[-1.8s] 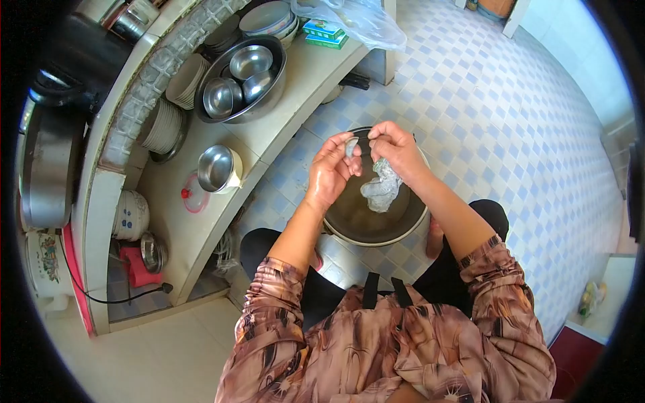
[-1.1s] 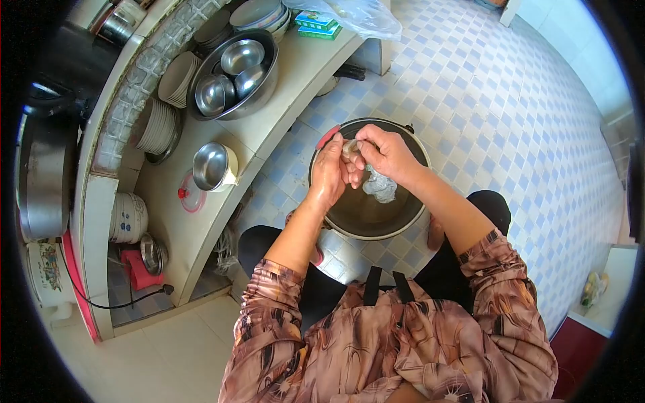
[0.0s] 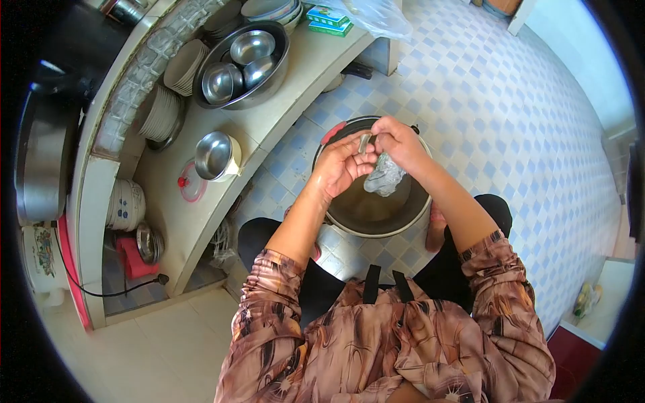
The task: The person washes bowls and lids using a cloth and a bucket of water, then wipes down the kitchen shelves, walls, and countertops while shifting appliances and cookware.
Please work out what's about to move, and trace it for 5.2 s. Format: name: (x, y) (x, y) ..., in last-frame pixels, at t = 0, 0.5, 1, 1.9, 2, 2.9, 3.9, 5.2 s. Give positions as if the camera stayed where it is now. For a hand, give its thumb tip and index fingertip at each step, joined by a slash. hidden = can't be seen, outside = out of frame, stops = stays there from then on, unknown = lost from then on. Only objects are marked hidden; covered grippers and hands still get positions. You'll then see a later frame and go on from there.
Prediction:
grey-white cleaning cloth: (384, 176) (388, 185) (376, 186) (380, 180) (388, 181) (379, 179) (368, 155) (364, 168)
small greyish plastic handle insert: (364, 143) (360, 140) (365, 143) (352, 145) (349, 148) (348, 158) (356, 144) (347, 141)
left hand: (359, 139)/(372, 136) (356, 138)/(354, 129) (356, 133)/(366, 133) (339, 136)/(348, 130) (340, 138)/(346, 130) (350, 165)/(349, 154) (359, 145)/(361, 137) (349, 142)/(350, 127)
right hand: (380, 135)/(376, 132) (366, 148)/(367, 144) (369, 146)/(364, 149) (375, 143)/(371, 142) (380, 154)/(379, 155) (374, 171)/(371, 170) (368, 143)/(365, 133) (363, 150)/(352, 140)

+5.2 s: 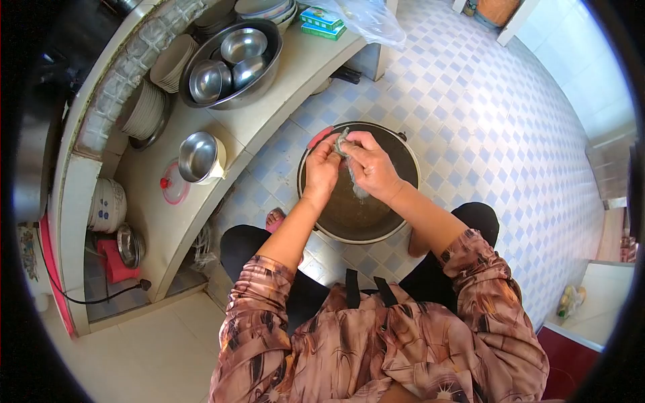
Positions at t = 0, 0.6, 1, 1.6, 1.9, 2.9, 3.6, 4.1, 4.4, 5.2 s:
grey-white cleaning cloth: (354, 175) (366, 163) (367, 169) (341, 146) (348, 144) (358, 170) (362, 163) (344, 147) (365, 168) (367, 207)
small greyish plastic handle insert: (337, 147) (342, 140) (352, 152) (336, 149) (344, 149) (343, 146) (343, 147) (338, 151) (333, 153) hidden
left hand: (339, 148)/(340, 132) (330, 137)/(342, 131) (344, 145)/(354, 145) (334, 142)/(347, 136) (340, 146)/(350, 135) (337, 142)/(350, 133) (347, 152)/(344, 135) (344, 157)/(348, 148) (345, 151)/(345, 144) (342, 164)/(346, 166)
right hand: (353, 157)/(343, 146) (364, 139)/(358, 130) (359, 143)/(356, 142) (352, 159)/(342, 149) (359, 155)/(348, 142) (362, 150)/(352, 140) (361, 151)/(354, 137) (361, 154)/(348, 144) (367, 152)/(363, 141) (366, 204)/(366, 201)

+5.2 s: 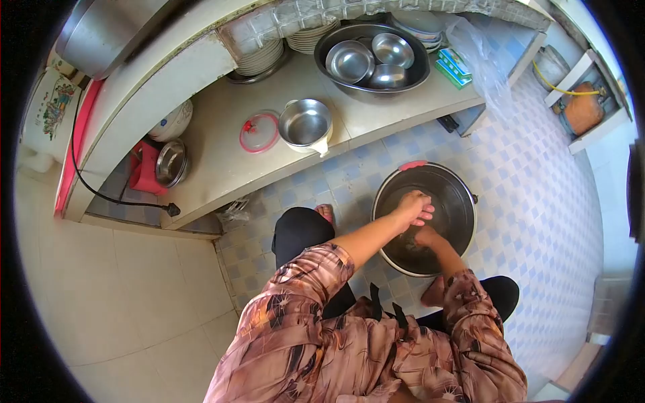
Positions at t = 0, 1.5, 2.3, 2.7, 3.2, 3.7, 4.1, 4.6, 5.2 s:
grey-white cleaning cloth: (412, 242) (433, 206) (432, 216) (440, 217) (445, 211) (427, 218) (439, 213) (447, 208) (444, 211)
left hand: (429, 198)/(429, 201) (422, 195)/(433, 196) (434, 198)/(437, 200) (447, 198)/(443, 197) (445, 191)/(444, 185) (437, 205)/(435, 217) (445, 198)/(437, 196) (452, 191)/(445, 183) (453, 189)/(444, 188)
right hand: (413, 238)/(414, 236) (441, 206)/(449, 184) (433, 227)/(445, 192) (437, 222)/(436, 210) (444, 217)/(443, 201) (434, 226)/(441, 194) (434, 224)/(439, 221) (439, 222)/(437, 211) (439, 220)/(444, 210)

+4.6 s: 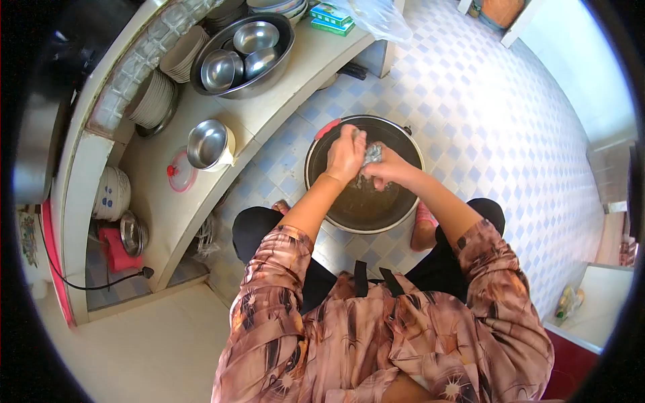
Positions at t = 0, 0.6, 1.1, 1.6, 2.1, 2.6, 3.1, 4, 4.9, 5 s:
grey-white cleaning cloth: (371, 156) (368, 160) (382, 175) (351, 131) (373, 131) (377, 124) (378, 120) (359, 161) (345, 169) (358, 172)
cream steel-lined bowl with handle: (210, 145) (210, 145) (210, 145) (210, 145) (210, 145) (210, 145) (210, 145) (210, 145) (299, 136) (325, 134)
left hand: (366, 137)/(358, 133) (364, 136)/(357, 138) (385, 158)/(380, 147) (333, 124)/(344, 131) (359, 143)/(361, 130) (358, 141)/(360, 130) (344, 126)/(353, 123) (247, 159)/(250, 156) (272, 148)/(259, 132) (299, 142)/(282, 120)
right hand: (367, 174)/(364, 163) (368, 171)/(370, 159) (377, 191)/(375, 186) (374, 136)/(373, 127) (369, 135)/(371, 108) (378, 132)/(376, 111) (378, 128)/(384, 103) (355, 157)/(346, 148) (323, 143)/(326, 130) (340, 144)/(344, 122)

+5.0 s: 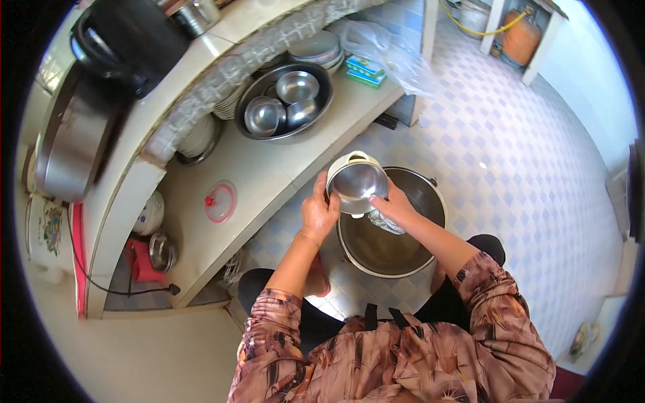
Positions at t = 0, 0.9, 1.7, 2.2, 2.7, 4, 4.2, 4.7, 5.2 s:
grey-white cleaning cloth: (386, 222) (409, 213) (403, 225) (403, 224) (404, 224) (405, 228) stops
small greyish plastic handle insert: hidden (346, 179) (343, 180) (341, 179) (342, 177) (348, 186) (339, 190) hidden hidden
cream steel-lined bowl with handle: (358, 185) (381, 185) (370, 201) (370, 197) (370, 198) (368, 205) (368, 204) (369, 202) (372, 200)
left hand: (335, 192)/(321, 172) (343, 183)/(345, 172) (343, 187)/(344, 173) (342, 183)/(341, 177) (343, 180)/(341, 177) (347, 190)/(348, 183) (348, 188)/(349, 180) (350, 181)/(354, 172) (341, 176)/(349, 167)
right hand: (371, 196)/(376, 175) (400, 189)/(405, 169) (392, 202)/(395, 185) (391, 201)/(396, 182) (391, 201)/(396, 183) (390, 207)/(394, 192) (390, 206)/(393, 192) (394, 204)/(392, 188) (394, 203)/(392, 189)

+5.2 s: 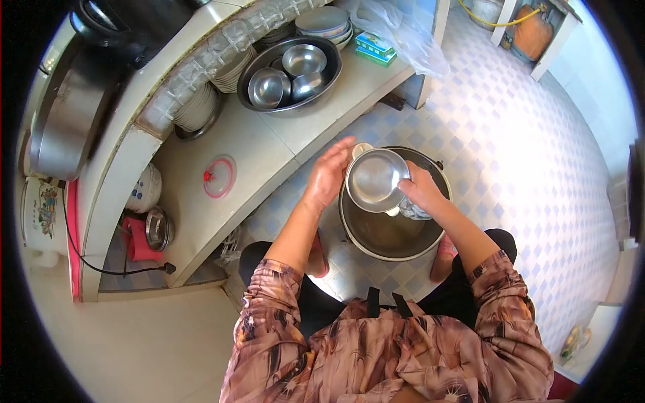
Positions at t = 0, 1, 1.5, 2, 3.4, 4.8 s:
grey-white cleaning cloth: (413, 210) (416, 200) (385, 174) (400, 195) (391, 193) (432, 150)
cream steel-lined bowl with handle: (378, 179) (375, 161) (383, 166) (279, 161) (248, 158) (248, 158)
clear round lid with pink rim: (219, 176) (219, 176) (219, 176) (219, 176) (213, 204) (406, 144)
left hand: (348, 151)/(357, 142) (350, 177)/(349, 143) (382, 166)/(363, 146) (256, 157)/(255, 155) (197, 206)/(192, 213) (414, 154)/(416, 168)
right hand: (402, 182)/(399, 168) (395, 180)/(395, 169) (393, 179)/(388, 157) (408, 186)/(398, 173) (396, 183)/(390, 171) (433, 150)/(437, 137)

